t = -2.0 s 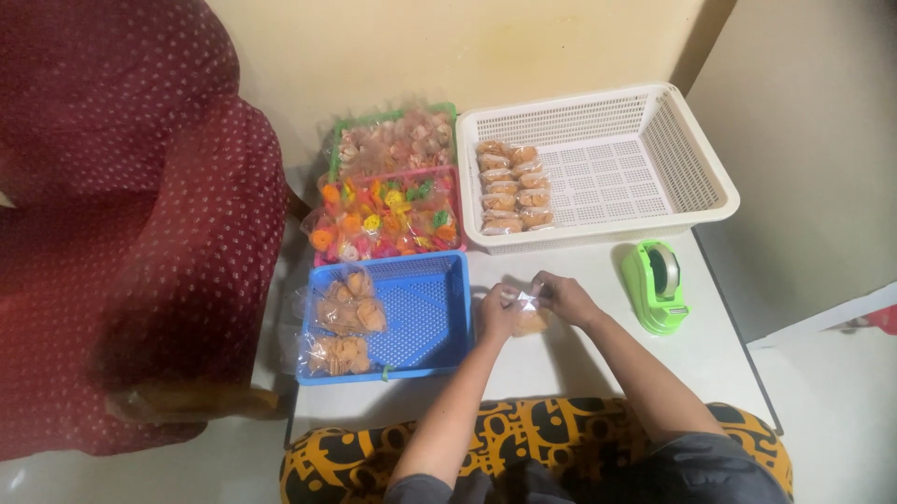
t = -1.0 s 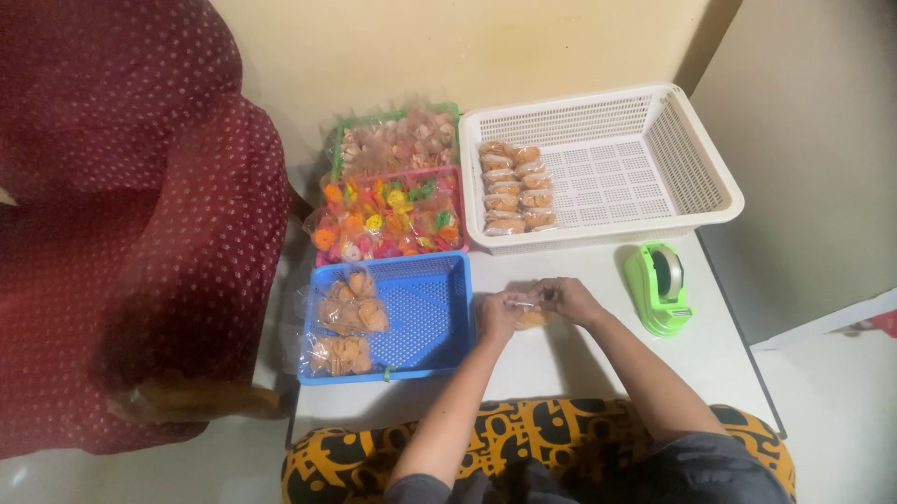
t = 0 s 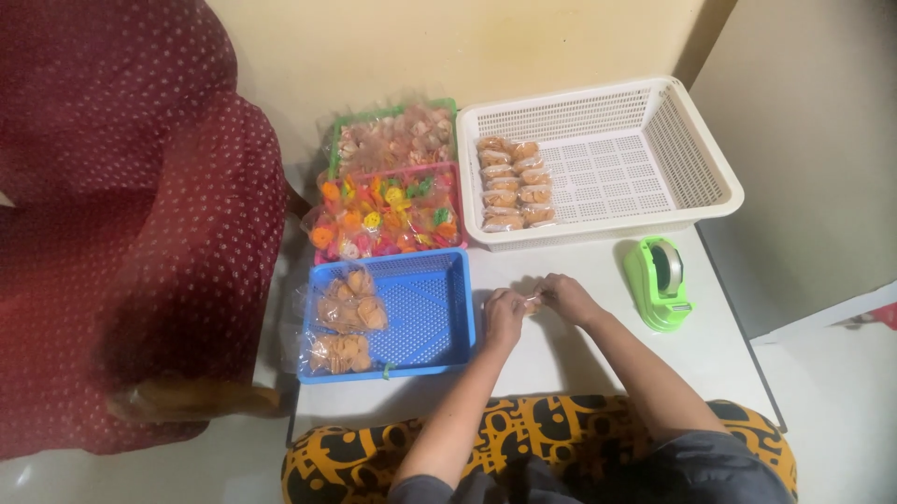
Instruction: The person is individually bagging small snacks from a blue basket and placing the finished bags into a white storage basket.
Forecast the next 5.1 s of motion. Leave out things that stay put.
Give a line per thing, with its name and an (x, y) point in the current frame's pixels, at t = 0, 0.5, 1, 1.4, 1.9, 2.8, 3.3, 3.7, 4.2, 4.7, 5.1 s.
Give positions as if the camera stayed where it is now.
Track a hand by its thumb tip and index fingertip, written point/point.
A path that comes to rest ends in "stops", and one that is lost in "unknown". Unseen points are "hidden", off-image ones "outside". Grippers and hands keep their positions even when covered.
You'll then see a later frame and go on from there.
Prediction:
clear bag of golden-brown snacks: (531, 304) (531, 302) (533, 304) (534, 308) (539, 318) (554, 303) (543, 311) (544, 313) (549, 313) stops
left hand: (521, 303)/(522, 303) (525, 304)/(526, 299) (528, 295)/(521, 296) (523, 300)/(523, 299) (539, 313)/(541, 305) (553, 315)/(556, 288) (541, 321)/(545, 295) (540, 323)/(546, 295) (544, 322)/(549, 295) (548, 321)/(553, 294) (552, 317)/(557, 289)
right hand: (540, 298)/(537, 296) (536, 299)/(534, 294) (533, 299)/(535, 297) (533, 302)/(533, 303) (532, 322)/(530, 299) (555, 309)/(567, 284) (692, 285)/(697, 284) (673, 295)/(678, 294) (673, 314)/(681, 305) (690, 315)/(693, 314) (660, 292)/(656, 284)

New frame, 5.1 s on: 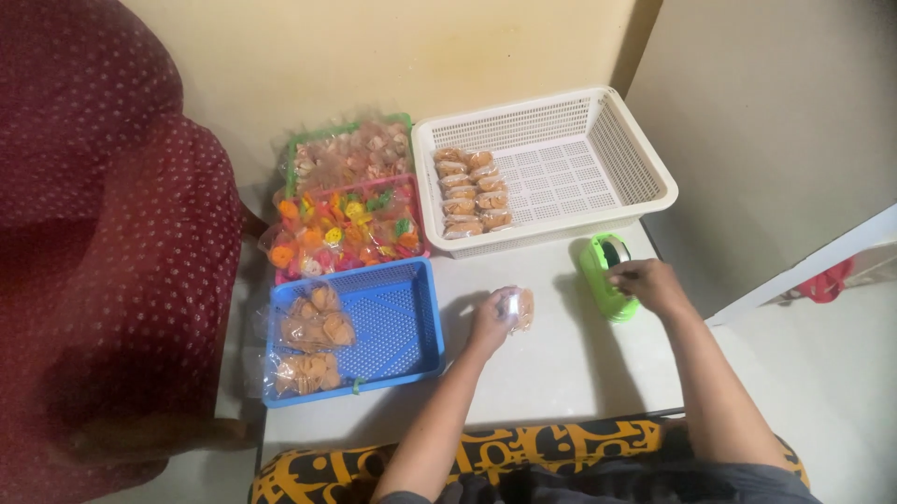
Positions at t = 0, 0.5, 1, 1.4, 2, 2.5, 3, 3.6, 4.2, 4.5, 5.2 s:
clear bag of golden-brown snacks: (519, 308) (521, 303) (520, 306) (524, 305) (517, 301) (501, 249) (470, 222) (466, 220) (460, 212) stops
left hand: (517, 315)/(519, 288) (523, 317)/(525, 290) (526, 312)/(526, 292) (526, 318)/(532, 292) (514, 314)/(514, 282) (499, 257)/(498, 240) (457, 225)/(462, 211) (456, 228)/(460, 220) (418, 298)/(422, 285) (382, 335)/(379, 323) (342, 337)/(322, 328)
right hand: (613, 282)/(609, 275) (531, 314)/(524, 256) (530, 310)/(520, 262) (528, 310)/(541, 259) (513, 310)/(510, 283) (511, 252)/(511, 235) (482, 223)/(474, 209) (479, 228)/(473, 204) (476, 251)/(467, 237) (438, 275)/(435, 268) (339, 322)/(324, 315)

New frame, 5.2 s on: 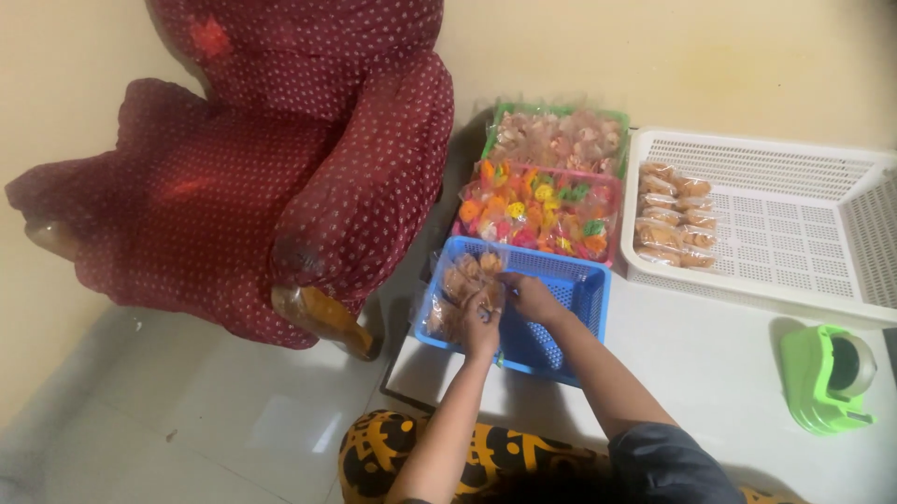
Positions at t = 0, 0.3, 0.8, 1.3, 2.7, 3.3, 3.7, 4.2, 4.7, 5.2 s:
clear bag of golden-brown snacks: (489, 298) (499, 306) (594, 326) (692, 360) (668, 354) (659, 375) (659, 379) (662, 381) (670, 378) (673, 373)
left hand: (501, 304)/(486, 288) (496, 303)/(496, 298) (586, 307)/(577, 287) (674, 338)/(674, 335) (652, 336)/(653, 335) (642, 362)/(641, 364) (641, 368)/(640, 369) (642, 369)/(639, 363) (655, 364)/(656, 364) (672, 367)/(662, 364)
right hand: (505, 289)/(493, 277) (509, 293)/(500, 276) (619, 304)/(621, 297) (720, 349)/(729, 336) (706, 348)/(702, 351) (699, 371)/(691, 375) (711, 375)/(708, 372) (685, 370)/(687, 348) (696, 363)/(701, 342) (691, 360)/(700, 336)

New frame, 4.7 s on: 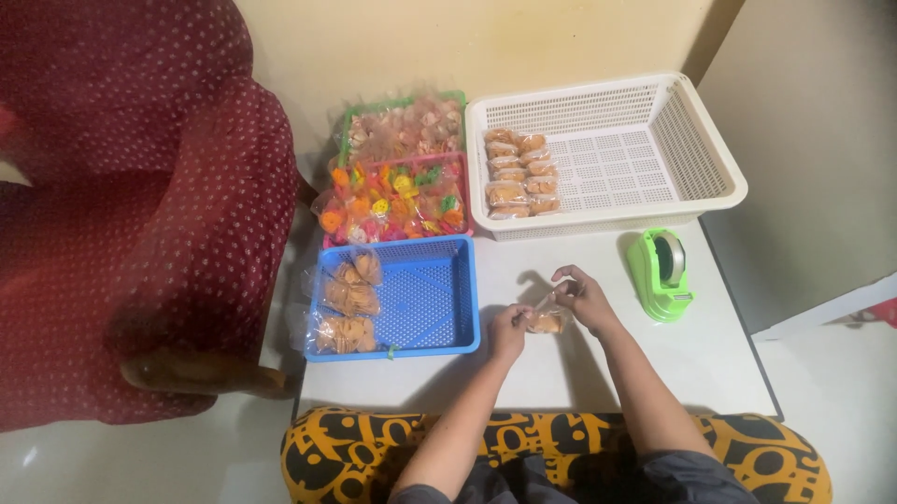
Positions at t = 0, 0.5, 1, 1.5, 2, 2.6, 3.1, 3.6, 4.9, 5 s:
left hand: (528, 312)/(530, 311) (541, 310)/(535, 309) (552, 309)/(541, 304) (543, 302)/(539, 303) (545, 306)/(541, 305) (543, 304)/(542, 305) (541, 303)/(540, 305) (537, 302)/(531, 298) (533, 311)/(534, 309) (533, 309)/(533, 306)
right hand: (552, 300)/(551, 280) (547, 298)/(550, 275) (553, 306)/(557, 289) (557, 300)/(565, 296) (563, 300)/(555, 292) (545, 311)/(541, 305) (539, 312)/(542, 296) (541, 312)/(539, 303) (548, 306)/(549, 299) (550, 307)/(549, 299)

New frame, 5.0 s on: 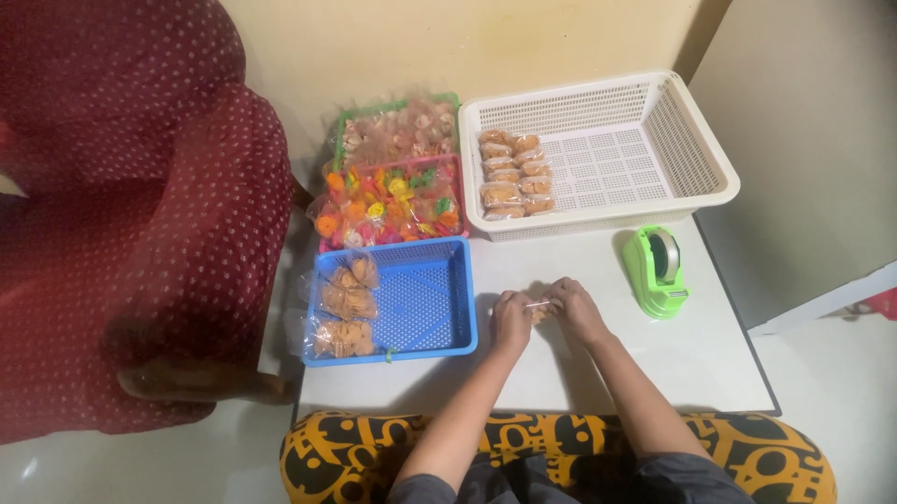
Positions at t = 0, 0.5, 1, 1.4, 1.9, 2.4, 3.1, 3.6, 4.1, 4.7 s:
left hand: (529, 308)/(530, 306) (528, 302)/(525, 302) (527, 309)/(518, 312) (528, 314)/(518, 310) (543, 311)/(532, 298) (546, 314)/(546, 289) (544, 325)/(548, 301) (549, 332)/(556, 308) stops
right hand: (547, 306)/(545, 298) (538, 303)/(541, 302) (543, 310)/(549, 314) (539, 321)/(549, 310) (544, 312)/(548, 297) (540, 310)/(547, 304) (683, 277)/(696, 277) (672, 280)/(673, 284) (681, 292)/(680, 295) (687, 308)/(689, 301)

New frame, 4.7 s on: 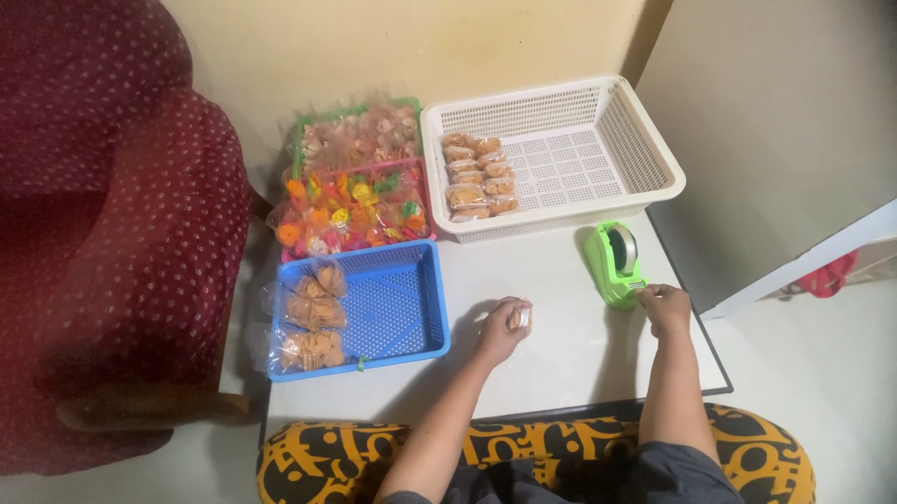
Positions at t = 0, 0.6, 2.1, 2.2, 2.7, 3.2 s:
clear bag of golden-brown snacks: (520, 318) (516, 304) (517, 308) (517, 307) (522, 309) (488, 275)
left hand: (526, 328)/(530, 305) (524, 314)/(523, 291) (523, 322)/(532, 299) (521, 321)/(531, 299) (522, 303)/(526, 286) (492, 272)/(476, 252)
right hand: (647, 298)/(648, 291) (615, 268)/(617, 262) (523, 310)/(533, 269) (519, 310)/(534, 272) (518, 300)/(524, 284) (494, 293)/(509, 270)

